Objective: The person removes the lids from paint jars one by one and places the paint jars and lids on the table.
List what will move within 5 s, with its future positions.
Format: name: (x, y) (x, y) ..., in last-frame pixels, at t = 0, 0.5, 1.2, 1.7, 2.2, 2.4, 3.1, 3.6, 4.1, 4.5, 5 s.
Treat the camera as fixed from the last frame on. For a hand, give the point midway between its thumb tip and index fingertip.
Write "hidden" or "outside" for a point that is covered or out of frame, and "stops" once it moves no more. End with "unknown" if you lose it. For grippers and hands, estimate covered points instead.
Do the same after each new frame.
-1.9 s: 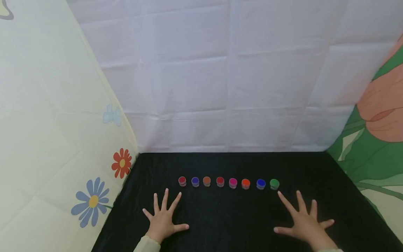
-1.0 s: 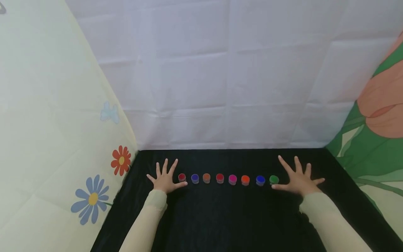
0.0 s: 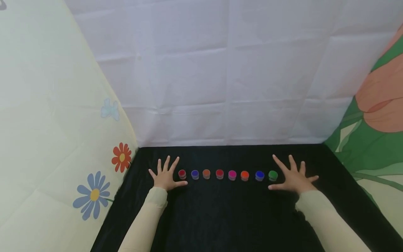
small red paint jar: (183, 175) (183, 175) (183, 175) (183, 175) (183, 175) (182, 175) (182, 178) (184, 184) (187, 187) stops
round lid with red paint: (182, 172) (182, 172) (182, 172) (182, 172) (182, 172) (182, 173) (182, 176) (184, 181) (187, 185) stops
right hand: (280, 171) (266, 171) (228, 172) (208, 179) (196, 184) (195, 182) (195, 182) (197, 186) (199, 188) (197, 186) (197, 185)

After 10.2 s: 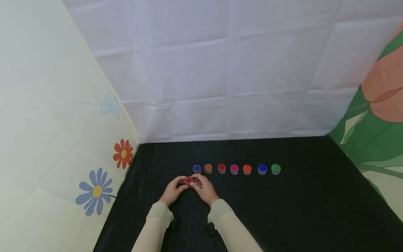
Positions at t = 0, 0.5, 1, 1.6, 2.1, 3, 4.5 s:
small red paint jar: (189, 183) (189, 183) (189, 182) (189, 182) (189, 182) (188, 179) (186, 171)
round lid with red paint: (189, 180) (189, 180) (189, 179) (191, 178) (197, 179) (195, 185) (186, 192)
left hand: (196, 183) (196, 183) (196, 183) (196, 183) (196, 182) (196, 179) (193, 172)
right hand: (198, 181) (198, 181) (198, 180) (200, 178) (205, 180) (202, 185) (194, 194)

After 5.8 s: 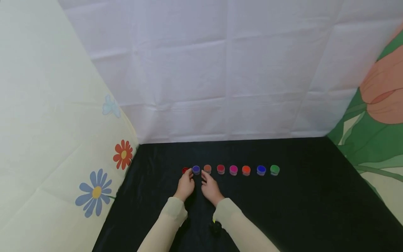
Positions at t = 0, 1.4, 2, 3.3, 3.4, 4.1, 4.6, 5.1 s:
small purple paint jar: (196, 171) (198, 182) stops
round lid with purple paint: (196, 169) (197, 179) stops

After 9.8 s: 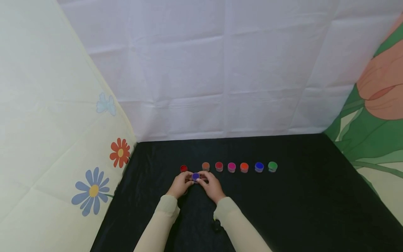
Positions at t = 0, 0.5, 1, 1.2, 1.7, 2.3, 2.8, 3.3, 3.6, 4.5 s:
small purple paint jar: (196, 179) (196, 179) (196, 179) (196, 179) (196, 175) (196, 172) stops
round lid with purple paint: (196, 176) (196, 175) (198, 173) (200, 174) (203, 180) (198, 190) (197, 191) (197, 192) (197, 191) hidden
left hand: (203, 179) (203, 180) (203, 180) (204, 180) (204, 177) (203, 172) (203, 169) (201, 173) (205, 174) (212, 170)
right hand: (205, 177) (205, 176) (208, 175) (210, 175) (212, 182) (204, 192) (203, 192) (206, 191) (217, 183) (221, 174)

